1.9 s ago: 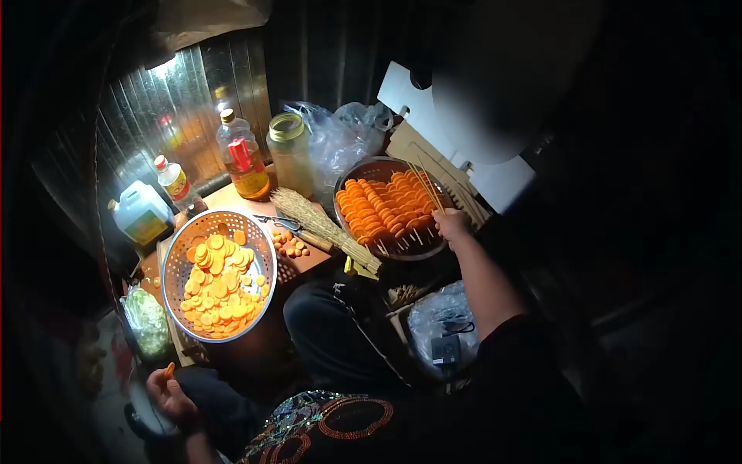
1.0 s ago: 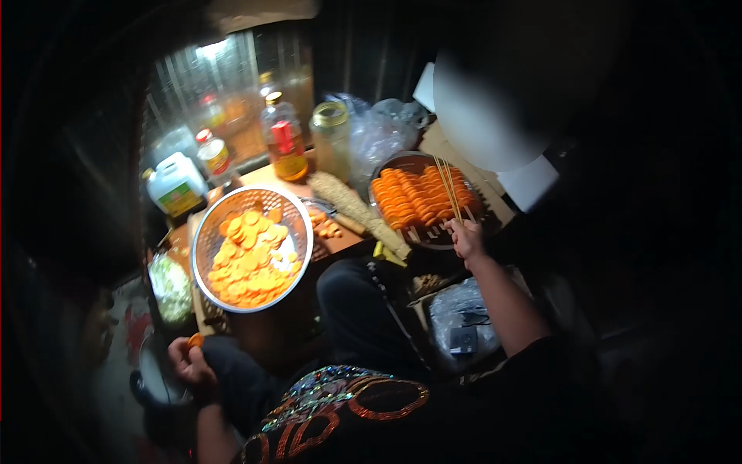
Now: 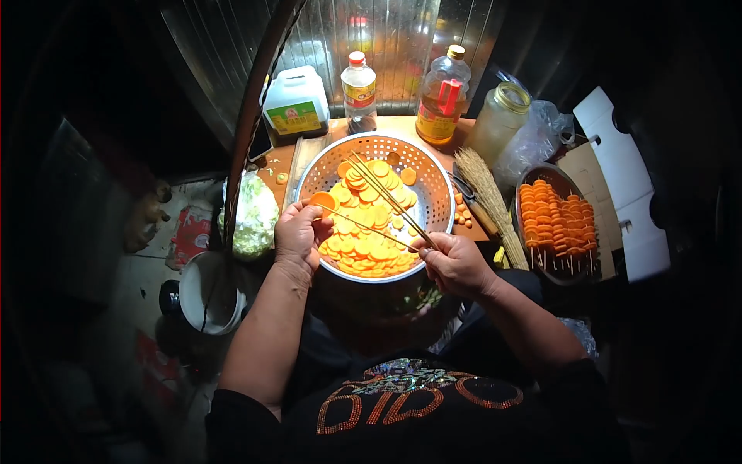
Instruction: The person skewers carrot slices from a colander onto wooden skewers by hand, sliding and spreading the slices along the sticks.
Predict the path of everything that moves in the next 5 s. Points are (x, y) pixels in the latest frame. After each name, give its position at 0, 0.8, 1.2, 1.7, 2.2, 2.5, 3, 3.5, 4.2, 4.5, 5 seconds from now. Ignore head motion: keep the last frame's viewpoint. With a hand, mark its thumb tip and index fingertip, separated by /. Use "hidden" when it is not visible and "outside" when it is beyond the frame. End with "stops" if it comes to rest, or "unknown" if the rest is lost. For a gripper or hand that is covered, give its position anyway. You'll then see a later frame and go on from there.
bunch of wooden skewers: (391, 202) (409, 151) (397, 164) (391, 167) (396, 166) (406, 163) (401, 168) (409, 161) (394, 173) stops
round carrot slice: hidden hidden hidden (326, 162) (335, 159) (390, 184) (402, 191) (409, 188) (403, 202) stops
round carrot slice: hidden hidden hidden hidden hidden hidden hidden hidden (325, 161) (320, 159) (361, 169)
left hand: (318, 210)/(314, 202) (355, 211)/(349, 202) (365, 210)/(361, 204) (323, 166)/(319, 162) (332, 165)/(328, 161) (389, 188)/(385, 185) (401, 196)/(396, 193) (377, 250)/(370, 243) (323, 164)/(319, 160) (318, 162)/(315, 160) (360, 175)/(355, 168)
right hand: (422, 252)/(413, 255) (421, 189)/(411, 192) (416, 200)/(407, 205) (414, 207)/(407, 210) (416, 207)/(409, 210) (418, 201)/(411, 204) (417, 202)/(411, 208) (423, 198)/(419, 206) (420, 210)/(407, 210) stops

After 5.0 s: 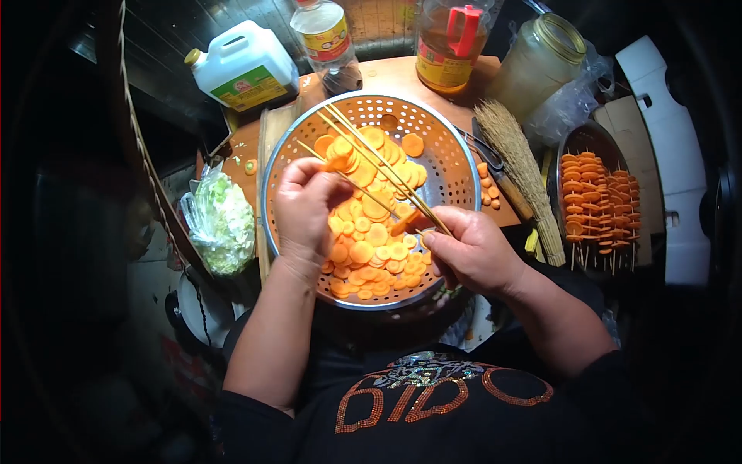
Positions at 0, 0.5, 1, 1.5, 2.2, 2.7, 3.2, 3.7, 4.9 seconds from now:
bunch of wooden skewers: (391, 172) (405, 153) (417, 152) (414, 157) (399, 170) (390, 172) (405, 163) (405, 163) (424, 160)
round carrot slice: (406, 222) (410, 202) (419, 200) (416, 205) (408, 218) (404, 225) (413, 216) (411, 214) (421, 204)
round carrot slice: (335, 166) (393, 187) (401, 185) (397, 192) (387, 206) (381, 213) (394, 202) (393, 199) (402, 188)
round carrot slice: hidden hidden hidden hidden (310, 153) (280, 154) (353, 168) (379, 185) (384, 175)
left hand: (335, 176)/(326, 167) (385, 198)/(381, 183) (376, 241)/(381, 226) (366, 236)/(367, 225) (303, 160)/(297, 154) (280, 163)/(271, 156) (348, 176)/(345, 167) (375, 195)/(368, 184) (373, 211)/(362, 189)
right hand: (427, 236)/(410, 232) (428, 217)/(420, 219) (439, 215)/(427, 217) (436, 220)/(426, 223) (431, 235)/(420, 233) (429, 238)/(415, 237) (432, 233)/(422, 233) (429, 227)/(420, 229) (440, 220)/(431, 219)

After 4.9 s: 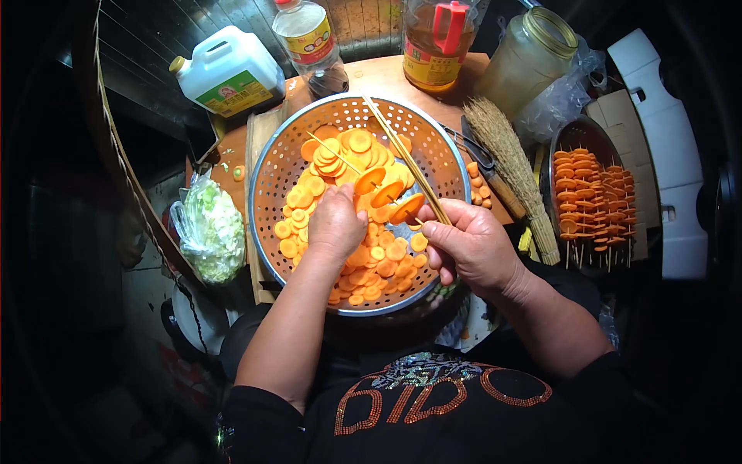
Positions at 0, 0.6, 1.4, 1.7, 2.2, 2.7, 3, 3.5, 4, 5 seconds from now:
bunch of wooden skewers: (409, 164) (411, 162) (406, 168) (400, 172) (396, 181) (396, 185) (394, 186) (392, 186) (392, 193) hidden
round carrot slice: (407, 209) (409, 208) (409, 218) (406, 226) (402, 235) (402, 237) (402, 239) (402, 239) (405, 245) hidden
round carrot slice: (387, 194) (388, 194) (387, 205) (383, 212) (381, 220) (381, 221) (381, 223) (381, 224) (382, 231) hidden
round carrot slice: (369, 181) (369, 182) (369, 193) (365, 199) (363, 208) (362, 210) (360, 212) (359, 214) (363, 217) hidden
round carrot slice: hidden hidden (321, 161) (306, 155) (299, 155) (292, 154) stops
left hand: (361, 215)/(350, 193) (369, 219)/(359, 204) (317, 163)/(316, 162) (301, 161)/(298, 154) (294, 162)/(289, 151) (288, 158)/(285, 148) (281, 157)/(277, 151) (280, 156)/(274, 146) (287, 156)/(280, 145) (280, 152)/(279, 144)
right hand: (427, 225)/(418, 224) (428, 226)/(419, 225) (428, 234)/(421, 233) (426, 242)/(417, 240) (426, 248)/(414, 246) (427, 254)/(415, 251) (425, 253)/(413, 251) (427, 256)/(414, 249) (428, 261)/(414, 252) unknown

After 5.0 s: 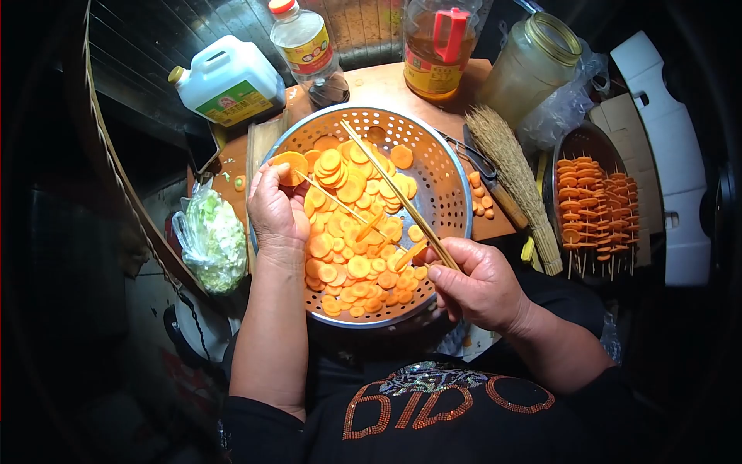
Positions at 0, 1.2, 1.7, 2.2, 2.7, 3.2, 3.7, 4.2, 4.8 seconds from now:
bunch of wooden skewers: hidden (393, 200) (396, 204) (398, 206) (401, 204) (404, 201) (407, 197) stops
round carrot slice: hidden (408, 256) (412, 262) (413, 264) (416, 264) (419, 264) stops
round carrot slice: hidden (386, 244) (389, 248) (389, 252) (393, 250) (397, 249) stops
round carrot slice: hidden (366, 230) (368, 238) (368, 240) (373, 237) (377, 235) (381, 233) stops
round carrot slice: (289, 167) (299, 174) (295, 189) (296, 188) (306, 175) (317, 176) (325, 177) (324, 180) (322, 172)
left hand: (280, 166)/(279, 157) (284, 167)/(287, 157) (281, 175)/(283, 167) (278, 174)/(281, 165) (288, 162)/(296, 153) (298, 163)/(308, 154) (308, 165)/(318, 155) (309, 166)/(318, 157) (311, 162)/(308, 159)

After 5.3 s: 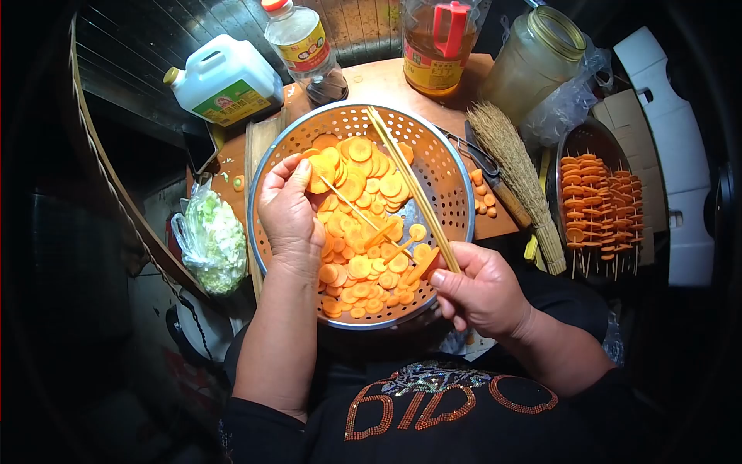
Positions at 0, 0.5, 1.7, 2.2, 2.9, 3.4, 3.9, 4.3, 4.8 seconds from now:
bunch of wooden skewers: (415, 191) (419, 193) (411, 195) (420, 193) (426, 194) (437, 189) (433, 187) (426, 187) (421, 189)
round carrot slice: (423, 264) (426, 266) (424, 267) (428, 266) (433, 265) (435, 251) (427, 245) (424, 251) (428, 264)
round carrot slice: (400, 248) (403, 251) (401, 252) (404, 252) (412, 250) (416, 233) (407, 227) (403, 232) (405, 248)
round carrot slice: (380, 233) (383, 236) (382, 235) (384, 235) (391, 233) (396, 219) (390, 213) (385, 217) (383, 235)
round carrot slice: (319, 173) (313, 169) (317, 174) (311, 170) (323, 170) (382, 198) (381, 199) (369, 197) (294, 165)
left hand: (302, 162)/(299, 159) (296, 160)/(299, 154) (303, 166)/(308, 155) (294, 163)/(298, 153) (308, 161)/(318, 155) (370, 188)/(378, 183) (371, 194)/(378, 185) (353, 191)/(359, 174) (285, 174)/(282, 161)
right hand: (433, 276)/(426, 278) (436, 277)/(427, 274) (435, 274)/(427, 272) (440, 275)/(432, 277) (445, 275)/(437, 273) (443, 263)/(435, 261) (436, 256)/(428, 254) (433, 260)/(424, 260) (440, 271)/(431, 270)

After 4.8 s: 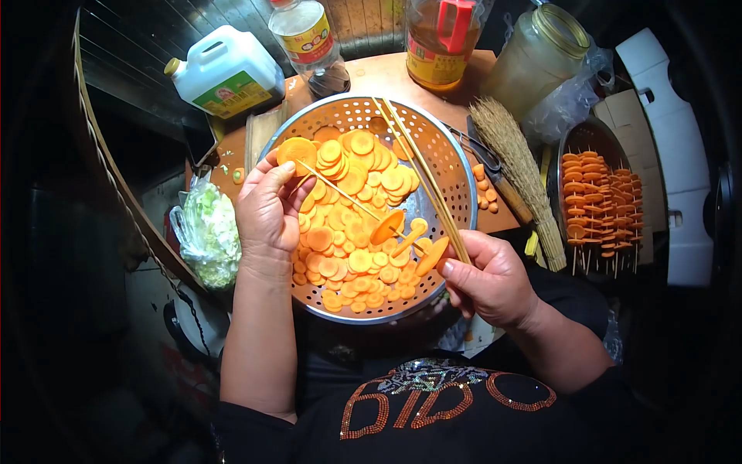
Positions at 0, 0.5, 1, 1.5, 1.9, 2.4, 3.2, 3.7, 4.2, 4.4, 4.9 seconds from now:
bunch of wooden skewers: (425, 181) (421, 182) (435, 180) (439, 177) (441, 176) (445, 167) (415, 184) (420, 185) (427, 179) (429, 178) (434, 177)
round carrot slice: (432, 256) (429, 258) (434, 245) (435, 238) (435, 233) (439, 230) (424, 254) (428, 255) (429, 246) stops
round carrot slice: (409, 240) (405, 242) (413, 230) (414, 221) (414, 215) (419, 213) (402, 240) (405, 240) (409, 229) stops
round carrot slice: (387, 226) (385, 231) (395, 215) (396, 207) (396, 200) (402, 196) (383, 225) (387, 227) (390, 214) stops
round carrot slice: (297, 155) (294, 160) (378, 194) (377, 196) (386, 186) (392, 183) (370, 214) (376, 214) (381, 201) stops
round carrot slice: hidden hidden hidden hidden hidden hidden (301, 161) (316, 159) (369, 187) stops
left hand: (287, 165)/(284, 152) (291, 169)/(277, 158) (366, 205)/(360, 191) (369, 211)/(362, 196) (364, 202)/(360, 183) (373, 233)/(365, 207) (295, 167)/(293, 162) (313, 169)/(306, 164) (363, 197)/(358, 189) (362, 194)/(357, 187) (350, 191)/(349, 174)

